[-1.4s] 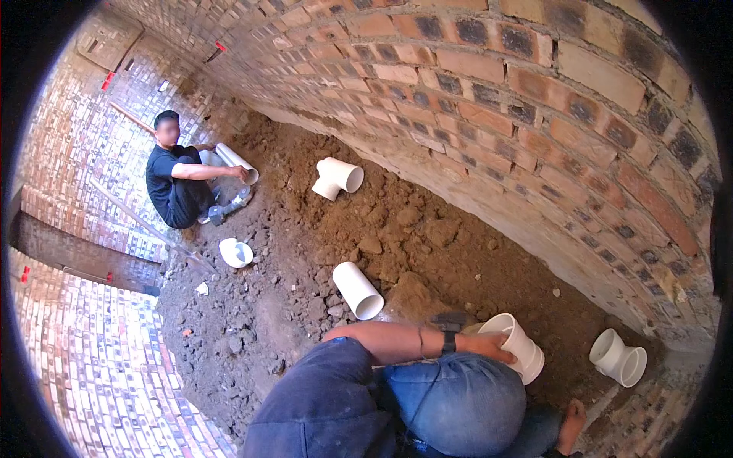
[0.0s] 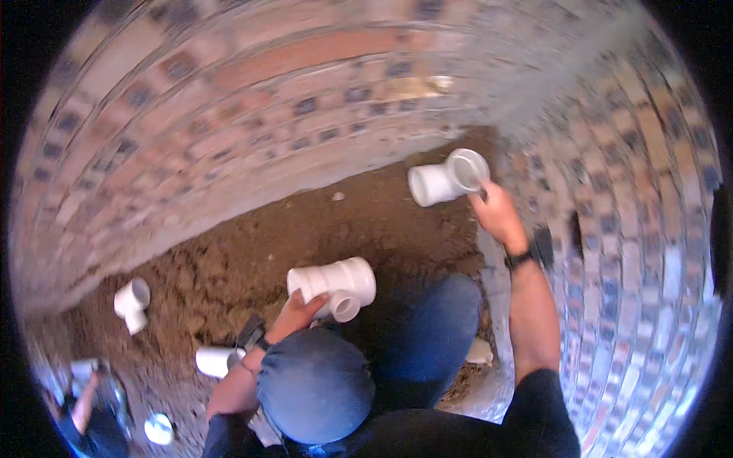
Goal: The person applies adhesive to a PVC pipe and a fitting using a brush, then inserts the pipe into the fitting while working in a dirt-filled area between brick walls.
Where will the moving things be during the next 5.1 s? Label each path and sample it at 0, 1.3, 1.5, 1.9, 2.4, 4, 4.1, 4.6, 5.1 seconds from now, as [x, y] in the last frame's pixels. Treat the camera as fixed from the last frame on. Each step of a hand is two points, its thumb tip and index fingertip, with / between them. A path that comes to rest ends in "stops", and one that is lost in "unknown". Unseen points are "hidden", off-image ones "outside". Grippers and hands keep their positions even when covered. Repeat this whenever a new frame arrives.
white PVC reducing tee with small branch: [333, 285] [295, 262] [315, 259] [292, 272] [283, 264] [273, 257] stops
translucent plastic adhesive bottle: [479, 352] [479, 352] [479, 352] [479, 352] [479, 352] [474, 352] [483, 348] [473, 266] [387, 223]
small wooden-handled brush: hidden hidden hidden hidden hidden hidden hidden [507, 253] [422, 224]
left hand: [325, 289]/[326, 283] [281, 265]/[293, 262] [302, 261]/[308, 257] [285, 267]/[286, 262] [267, 258]/[273, 263] [399, 283]/[404, 265] [414, 298]/[424, 274] [445, 278]/[459, 213] [381, 248]/[375, 204]
right hand: [470, 194]/[472, 185] [379, 268]/[378, 253] [350, 269]/[348, 257] [399, 248]/[397, 232] [458, 247]/[463, 236] [467, 351]/[480, 350] [473, 351]/[487, 345] [469, 272]/[482, 235] [420, 234]/[425, 203]

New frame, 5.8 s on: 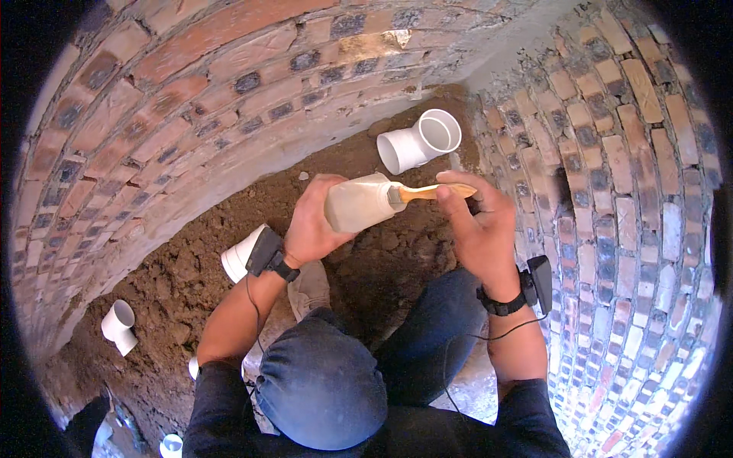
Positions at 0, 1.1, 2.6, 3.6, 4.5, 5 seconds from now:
translucent plastic adhesive bottle: [362, 203] [396, 150] [344, 167] [342, 169] [347, 170] [348, 170]
small wooden-handled brush: [433, 192] [464, 153] [453, 127] [450, 139] stops
left hand: [358, 224]/[349, 181] [384, 186]/[382, 149] [344, 196]/[329, 159] stops
right hand: [441, 188]/[445, 175] [486, 149]/[485, 148] [460, 133]/[462, 128] [458, 131]/[458, 130] [457, 133]/[458, 134] [462, 129]/[462, 133]

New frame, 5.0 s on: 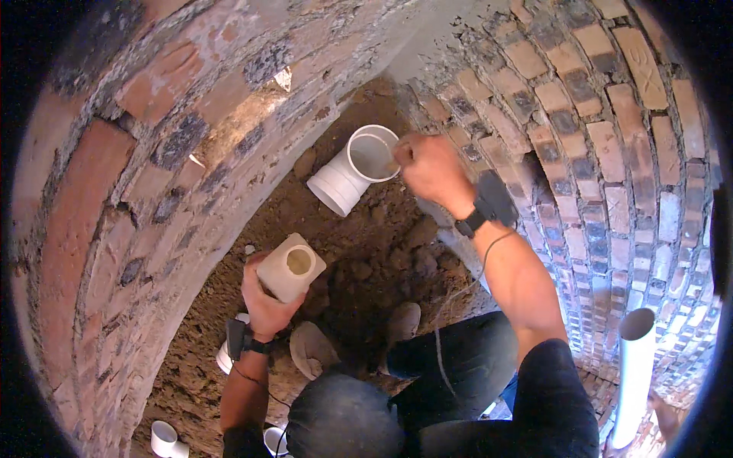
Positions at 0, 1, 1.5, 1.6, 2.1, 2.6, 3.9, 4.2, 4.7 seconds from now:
translucent plastic adhesive bottle: [291, 268] [392, 224] [471, 270] [486, 282] [502, 311] [497, 306] [472, 285] [458, 277] [463, 278]
small wooden-handled brush: [393, 164] [536, 257] [542, 313] [552, 321] [567, 342] [569, 318] [577, 323] [585, 300] [533, 321]
left hand: [303, 283]/[270, 254] [386, 246]/[386, 199] [449, 277]/[480, 242] [467, 289]/[499, 254] [484, 320]/[512, 288] [480, 316]/[498, 285] [461, 298]/[478, 266] [447, 293]/[460, 257] [452, 294]/[464, 258]
right hand: [403, 147]/[404, 148] [557, 263]/[556, 257] [551, 315]/[549, 310] [557, 322]/[556, 316] [586, 345]/[581, 340] [595, 317]/[586, 320] [584, 340]/[585, 333] [597, 317]/[595, 312] [542, 339]/[543, 333]

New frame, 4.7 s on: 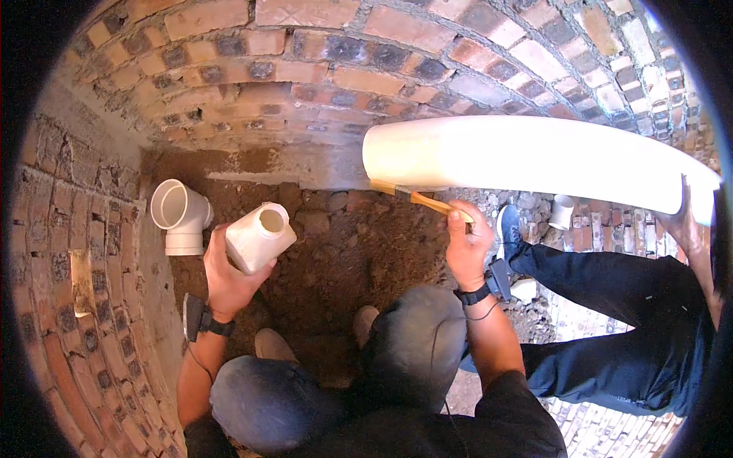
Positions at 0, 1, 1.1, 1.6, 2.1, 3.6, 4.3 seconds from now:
translucent plastic adhesive bottle: [260, 237] [261, 262] [259, 264] [252, 275] [253, 278] [239, 288] [236, 307]
small wooden-handled brush: [421, 199] [423, 111] [423, 103] [392, 140] [423, 148] [388, 192] [301, 272]
left hand: [269, 256]/[236, 225] [268, 278]/[229, 245] [268, 280]/[229, 247] [265, 284]/[225, 252] [267, 284]/[226, 253] [280, 277]/[243, 243] [278, 290]/[248, 255]
right hand: [453, 209]/[451, 202] [469, 105]/[452, 95] [455, 90]/[438, 88] [428, 94]/[411, 104] [442, 133]/[436, 133] [414, 180]/[411, 170] [319, 266]/[308, 255]

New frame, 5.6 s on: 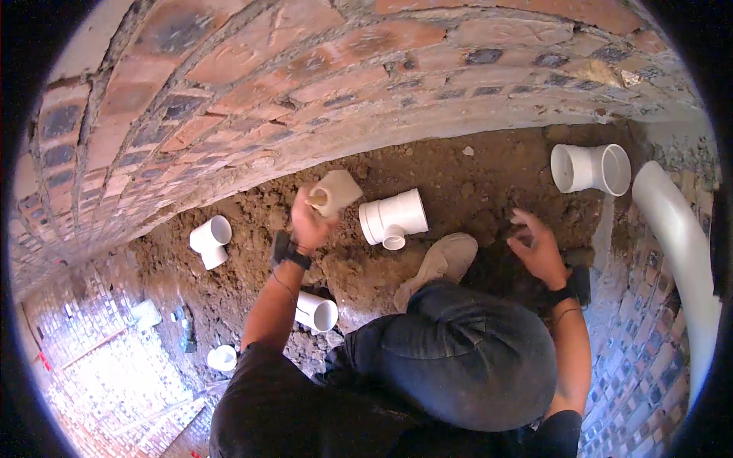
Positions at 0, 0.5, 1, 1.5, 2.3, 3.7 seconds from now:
white PVC elbow fitting: [590, 169] [590, 169] [590, 169] [590, 169] [578, 164] [571, 165]
translucent plastic adhesive bottle: [334, 192] [330, 176] [323, 172] [335, 172] stops
small wooden-handled brush: [317, 200] [315, 181] hidden hidden hidden hidden
left hand: [338, 206]/[322, 184] [326, 184]/[319, 166] [320, 185]/[309, 164] [391, 229]/[387, 226] [570, 181]/[559, 176] [561, 184]/[554, 175]
right hand: [511, 241]/[514, 207] [530, 261]/[535, 236] [547, 270]/[554, 247] [646, 303]/[661, 283] unknown

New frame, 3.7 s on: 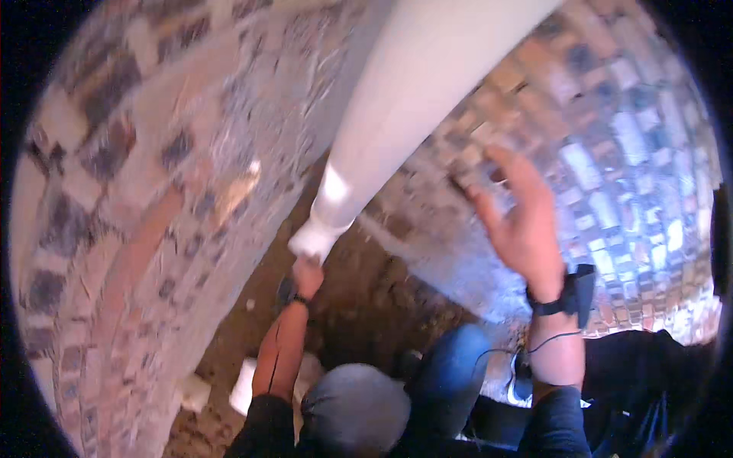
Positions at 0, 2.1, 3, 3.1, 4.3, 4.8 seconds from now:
long white PVC pipe: [412, 80] hidden [521, 85] [521, 85] [504, 26] [473, 23]
left hand: [323, 255]/[314, 254] [319, 253]/[310, 259] [299, 254]/[278, 241] [300, 241]/[274, 223] [440, 54]/outside [414, 75]/[353, 5]

